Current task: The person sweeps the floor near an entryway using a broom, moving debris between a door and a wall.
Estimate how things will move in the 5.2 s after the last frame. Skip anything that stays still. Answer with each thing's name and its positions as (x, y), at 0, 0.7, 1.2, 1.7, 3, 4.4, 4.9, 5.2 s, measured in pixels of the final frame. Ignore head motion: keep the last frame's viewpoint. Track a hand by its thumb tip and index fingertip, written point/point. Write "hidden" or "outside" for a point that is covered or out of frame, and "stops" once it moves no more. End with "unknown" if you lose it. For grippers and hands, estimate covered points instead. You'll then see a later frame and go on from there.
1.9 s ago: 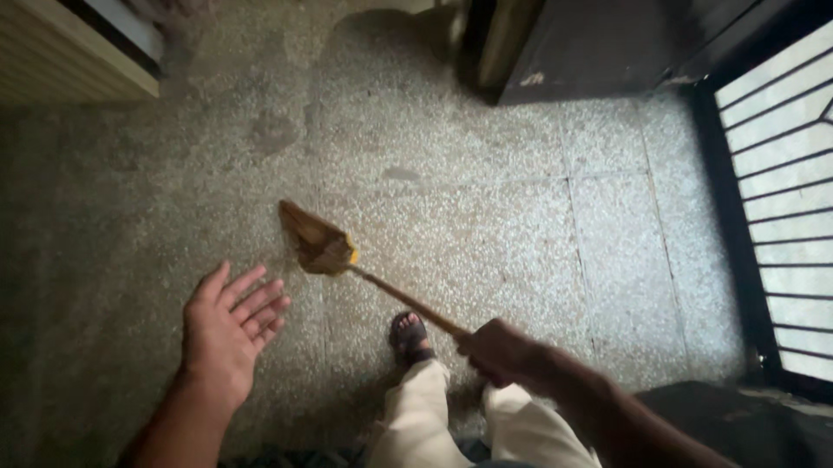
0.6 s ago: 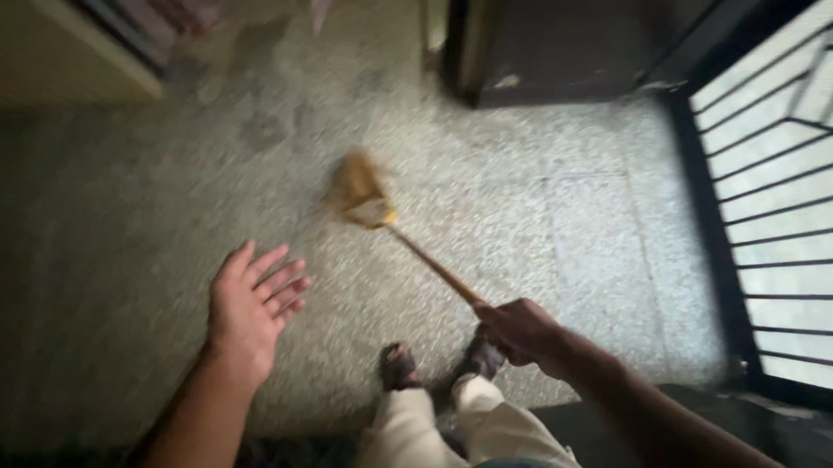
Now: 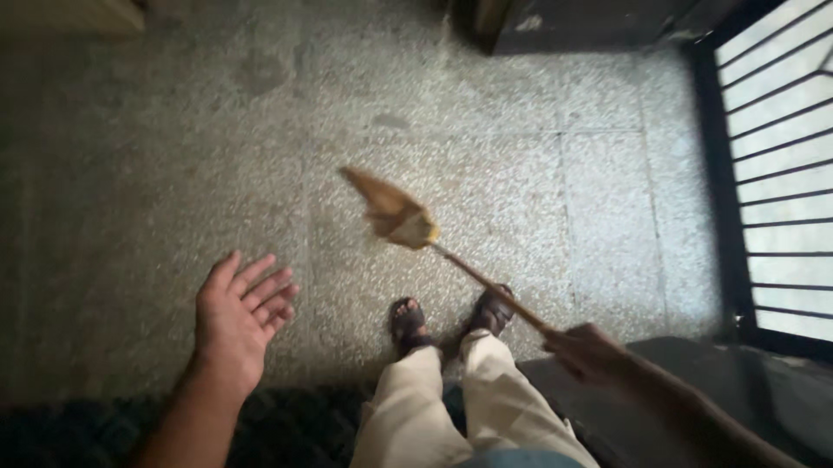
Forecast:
wooden-handled broom with yellow collar: (442, 252) (608, 203) (379, 241) (536, 251) (367, 316) (368, 355) (481, 372) (598, 366)
left hand: (233, 253)/(276, 258) (248, 231)/(288, 236) (228, 263)/(271, 264) (304, 258)/(333, 262) (214, 365)/(258, 349) outside outside outside
right hand: (547, 336)/(549, 357) (647, 289)/(630, 310) (469, 307)/(478, 327) (656, 366)/(652, 380) (486, 344)/(501, 365) (493, 421)/(497, 425) (600, 460)/(608, 467) (677, 452)/(679, 458)

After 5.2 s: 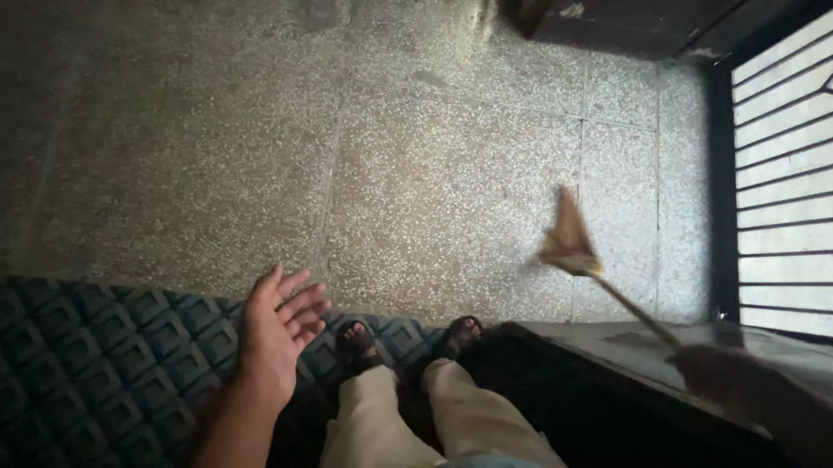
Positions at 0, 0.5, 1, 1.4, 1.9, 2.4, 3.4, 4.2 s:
wooden-handled broom with yellow collar: (600, 281) (485, 186) (163, 277) (233, 295) (461, 220) (346, 191) (387, 180) (211, 135)
left hand: (274, 270)/(308, 277) (127, 263)/(182, 264) outside/(57, 357) outside/(63, 366) (82, 310)/(138, 306) (65, 222)/(101, 240) outside (17, 113)/(73, 140)
right hand: (665, 352)/(665, 363) (533, 303)/(524, 318) (289, 329)/(306, 341) (342, 353)/(354, 354) (526, 318)/(535, 325) (446, 281)/(451, 284) (443, 256)/(445, 267) (320, 194)/(324, 207)

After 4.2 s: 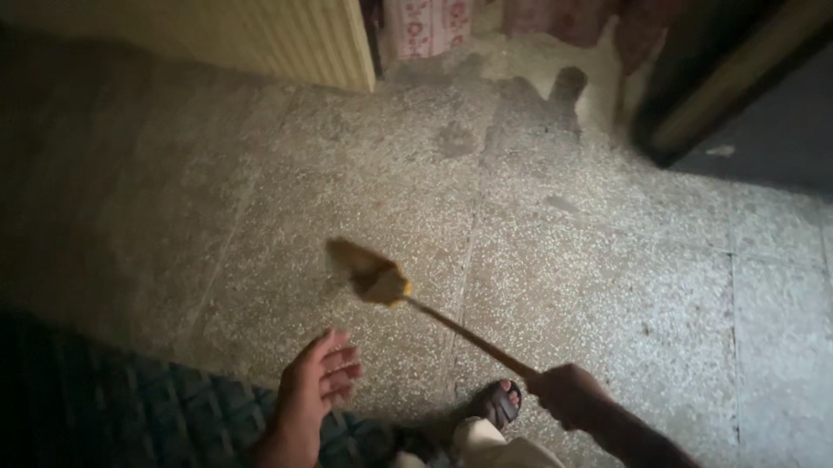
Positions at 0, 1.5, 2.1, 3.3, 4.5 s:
wooden-handled broom with yellow collar: (422, 307) (447, 218) (726, 303) (657, 211) (765, 240)
left hand: (328, 333)/(349, 343) (336, 170)/(349, 200) (492, 165)/(500, 187) (504, 94)/(510, 125) (647, 166)/(639, 194)
right hand: (532, 382)/(535, 398) (519, 296)/(520, 315) (777, 410)/(773, 430) (726, 302)/(727, 332) outside

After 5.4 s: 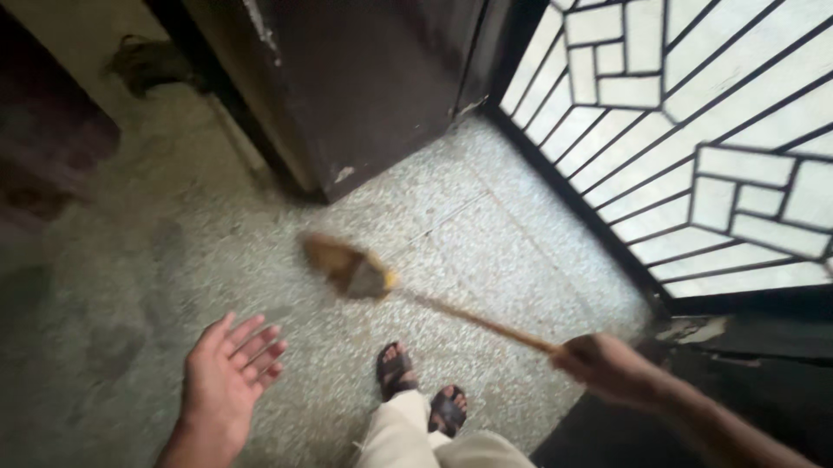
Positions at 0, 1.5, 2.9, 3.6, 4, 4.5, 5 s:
wooden-handled broom with yellow collar: (416, 298) (494, 227) (510, 225) (555, 199) (415, 310) (485, 275) (543, 252)
left hand: (225, 315)/(259, 317) (424, 232)/(431, 241) (436, 246)/(442, 253) (402, 269)/(414, 270) (278, 408)/(304, 393) (264, 442)/(294, 422) (304, 383)/(330, 373)
right hand: (553, 361)/(566, 371) (610, 243)/(625, 259) (626, 247)/(632, 262) (712, 270)/(702, 286) (584, 333)/(584, 343) (589, 327)/(589, 341) (699, 356)/(692, 366)

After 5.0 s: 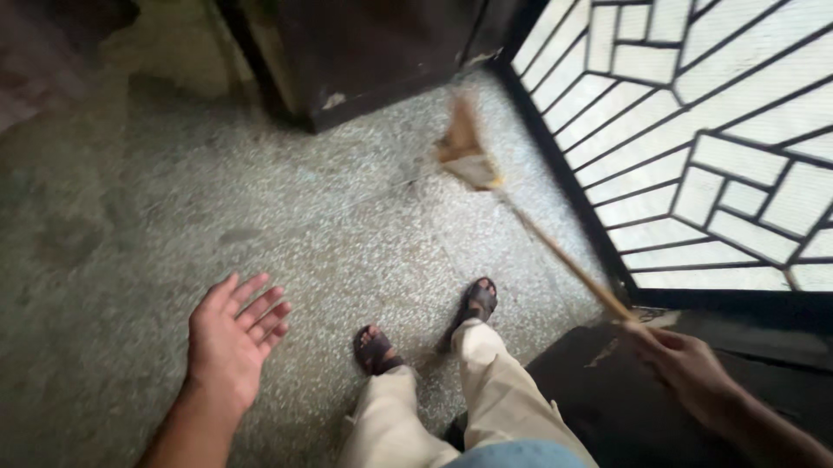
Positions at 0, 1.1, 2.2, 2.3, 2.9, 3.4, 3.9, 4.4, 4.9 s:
wooden-handled broom with yellow collar: (514, 209) (566, 172) (551, 196) (571, 183) (364, 213) (169, 352) (308, 259) (215, 243) (173, 306)
left hand: (232, 278)/(266, 278) (331, 249)/(350, 252) (363, 271)/(380, 274) (361, 268)/(377, 270) (383, 272)/(396, 298) (209, 400)/(211, 411) (309, 323)/(299, 323) (213, 308)/(219, 315) (173, 370)/(176, 378)
right hand: (640, 331)/(631, 342) (665, 241)/(654, 256) (649, 247)/(669, 276) (647, 234)/(662, 265) (441, 288)/(443, 309) (367, 260)/(365, 294) (438, 282)/(431, 309) (430, 263)/(419, 290) (458, 271)/(442, 298)

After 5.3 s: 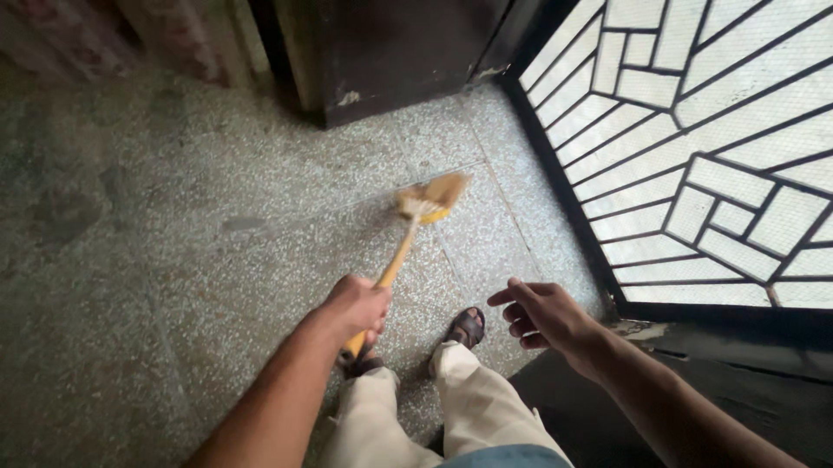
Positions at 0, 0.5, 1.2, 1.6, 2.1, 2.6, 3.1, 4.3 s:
wooden-handled broom with yellow collar: (407, 241) (219, 229) (267, 245) (380, 237) (226, 244) (256, 281) (405, 241) (297, 284)
left hand: (387, 293)/(388, 306) (218, 294)/(221, 303) (278, 295)/(283, 303) (338, 289)/(335, 306) (226, 321)/(233, 339) (286, 330)/(288, 338) (389, 289)/(384, 304) (308, 346)/(303, 357)
right hand: (512, 281)/(490, 306) (496, 283)/(477, 311) (502, 284)/(484, 312) (510, 290)/(490, 317) (500, 295)/(482, 321) (512, 293)/(492, 319) (525, 299)/(502, 326) (539, 331)/(515, 355)

